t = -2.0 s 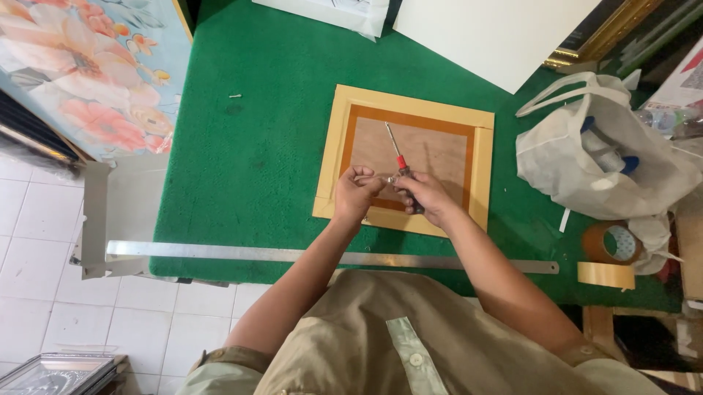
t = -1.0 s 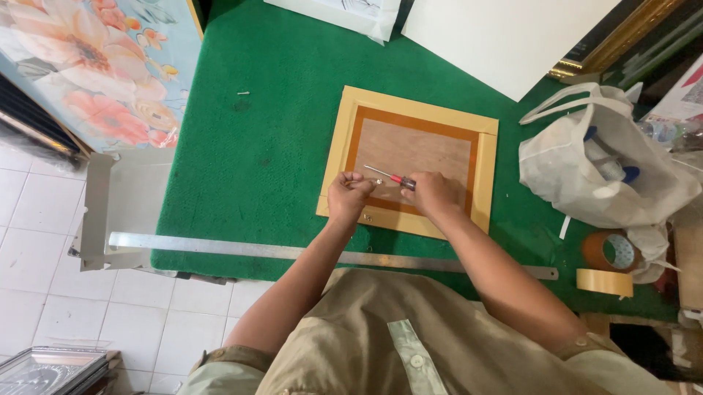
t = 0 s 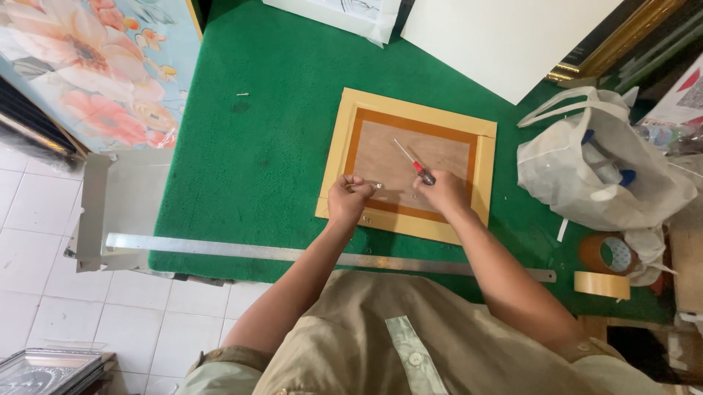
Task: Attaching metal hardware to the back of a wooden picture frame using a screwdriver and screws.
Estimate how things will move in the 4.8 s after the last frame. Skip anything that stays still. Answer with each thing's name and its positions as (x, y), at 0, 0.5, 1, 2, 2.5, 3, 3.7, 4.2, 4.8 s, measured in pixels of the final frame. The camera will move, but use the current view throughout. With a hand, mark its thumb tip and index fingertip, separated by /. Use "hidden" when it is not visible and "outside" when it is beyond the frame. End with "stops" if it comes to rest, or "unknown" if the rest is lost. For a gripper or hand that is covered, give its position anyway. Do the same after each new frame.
red and black screwdriver: (418, 168) (406, 186) (427, 166) (418, 165) (412, 176) (396, 191) (397, 211) (436, 226) (558, 238)
small metal hanger: (378, 187) (386, 189) (387, 185) (393, 185) (394, 191) (383, 202) (378, 220) (415, 231) hidden
left hand: (375, 188)/(362, 182) (381, 191)/(368, 184) (383, 187)/(368, 181) (387, 187)/(374, 179) (388, 191)/(373, 183) (381, 200)/(368, 195) (373, 217)/(356, 206) (413, 231)/(415, 228) (489, 253)/(491, 247)
right hand: (414, 184)/(422, 189) (412, 198)/(419, 200) (403, 183)/(412, 181) (397, 187)/(398, 173) (395, 192)/(398, 188) (385, 203)/(388, 206) (381, 221)/(381, 228) (417, 231)/(414, 236) (541, 241)/(534, 246)

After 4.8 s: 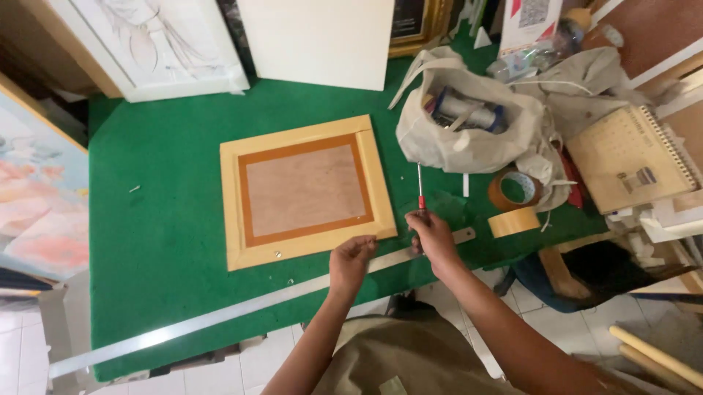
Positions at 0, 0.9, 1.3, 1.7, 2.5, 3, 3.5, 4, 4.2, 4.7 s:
red and black screwdriver: (422, 204) (469, 122) (463, 104) (448, 115) (430, 115) (428, 113) (447, 112) (392, 168) (376, 170) (392, 187)
wooden picture frame: (304, 191) (304, 191) (304, 191) (304, 191) (304, 191) (304, 191) (304, 191) (304, 191) (300, 193) (289, 210)
white cloth tote bag: (467, 118) (441, 125) (438, 128) (440, 136) (437, 135) (438, 134) (441, 122) (443, 128) stops
left hand: (375, 246)/(375, 239) (458, 141)/(456, 141) (450, 156)/(449, 150) (437, 151)/(437, 142) (427, 162)/(425, 151) (427, 167)/(424, 155) (433, 169)/(427, 164) (270, 206)/(267, 208) (231, 220)/(228, 222) (218, 244)/(226, 242)
right hand: (407, 215)/(408, 220) (463, 146)/(456, 146) (455, 119)/(450, 113) (457, 122)/(459, 125) (443, 124)/(439, 118) (435, 122)/(435, 119) (439, 129)/(444, 124) (381, 183)/(383, 178) (366, 185)/(370, 180) (365, 196)/(377, 191)

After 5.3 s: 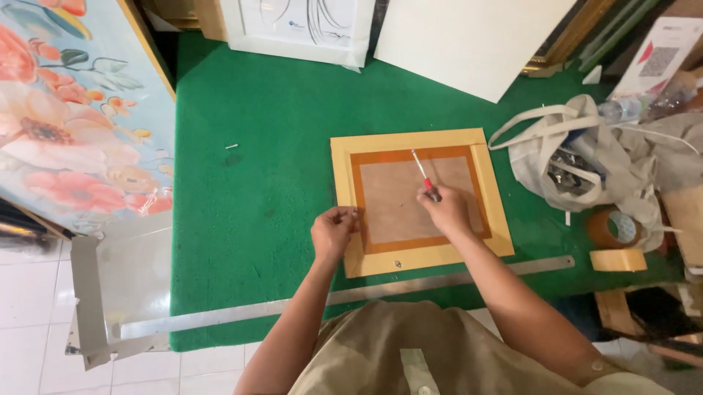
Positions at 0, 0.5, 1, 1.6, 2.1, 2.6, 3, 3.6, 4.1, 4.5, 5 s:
red and black screwdriver: (427, 183) (407, 202) (420, 192) (415, 180) (419, 176) (416, 178) (416, 176) (411, 186) (418, 183) stops
small metal hanger: hidden (362, 211) (397, 205) (393, 195) (395, 187) (393, 192) (394, 190) (396, 190) stops
left hand: (355, 216)/(356, 212) (362, 215)/(361, 214) (393, 211)/(390, 210) (394, 199)/(390, 199) (393, 194)/(393, 188) (389, 199)/(390, 193) (390, 200)/(393, 196) (391, 198)/(392, 191) (395, 194)/(396, 189) (395, 196)/(396, 193) (403, 197)/(401, 191)
right hand: (415, 195)/(423, 198) (407, 215)/(408, 206) (401, 208)/(401, 203) (397, 198)/(397, 193) (399, 186)/(400, 185) (395, 189)/(396, 190) (396, 186)/(398, 191) (399, 192)/(399, 189) (403, 191)/(404, 200) stops

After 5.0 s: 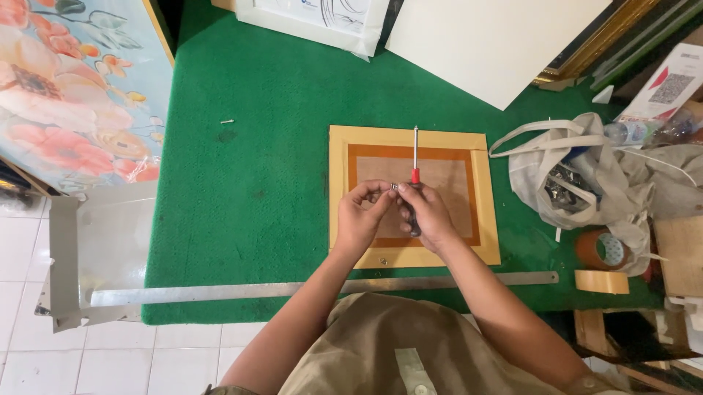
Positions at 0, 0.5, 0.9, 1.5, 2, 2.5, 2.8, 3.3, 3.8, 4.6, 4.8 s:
red and black screwdriver: (415, 177) (416, 177) (424, 178) (423, 176) (421, 177) (422, 177) (419, 177) (428, 176) (431, 176) (434, 174) (440, 174)
right hand: (399, 185)/(397, 192) (399, 184)/(398, 192) (407, 182)/(405, 192) (406, 183)/(404, 190) (402, 182)/(401, 191) (398, 185)/(401, 184) (399, 182)/(400, 187) (407, 180)/(403, 184) (409, 181)/(407, 183) (406, 182)/(413, 177) (403, 183)/(417, 178)

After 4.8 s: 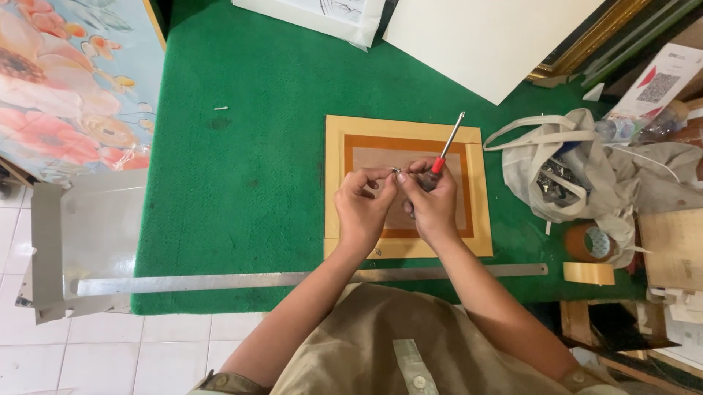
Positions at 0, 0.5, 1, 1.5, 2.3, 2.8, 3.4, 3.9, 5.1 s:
red and black screwdriver: (438, 165) (433, 163) (434, 169) (433, 169) (400, 205) (418, 156) (423, 129) (414, 114) (405, 112)
small metal hanger: (397, 170) (399, 173) (401, 172) (392, 173) (356, 199) (371, 148) hidden hidden hidden
left hand: (393, 178)/(391, 173) (390, 180)/(393, 175) (395, 177)/(400, 178) (380, 176)/(385, 176) (354, 202)/(356, 197) (369, 154)/(370, 147) (378, 125)/(380, 124) stops
right hand: (401, 174)/(415, 169) (410, 171)/(417, 167) (404, 176)/(419, 168) (402, 178)/(417, 165) (411, 223)/(410, 201) (427, 173)/(428, 155) (435, 140)/(431, 126) (428, 124)/(421, 112) (421, 117)/(410, 112)

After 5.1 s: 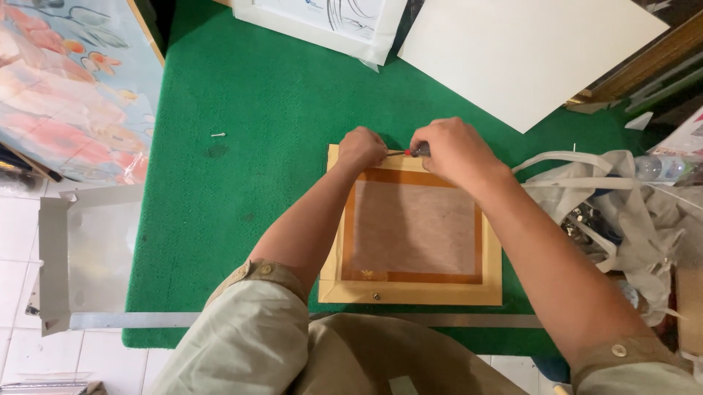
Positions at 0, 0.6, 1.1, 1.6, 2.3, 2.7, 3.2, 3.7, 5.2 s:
left hand: (380, 155)/(385, 152) (378, 145)/(375, 152) (378, 148)/(385, 151) (378, 149)/(385, 151) (378, 155)/(385, 151) (378, 153)/(385, 151) (379, 153)/(386, 153) (378, 159)/(385, 153) (388, 167)/(383, 162)
right hand: (429, 160)/(417, 154) (411, 134)/(427, 142) (414, 151)/(406, 149) (438, 163)/(421, 130) (432, 155)/(420, 154) (414, 149)/(424, 116) (421, 134)/(436, 139) (420, 132)/(436, 149) (429, 149)/(419, 145)

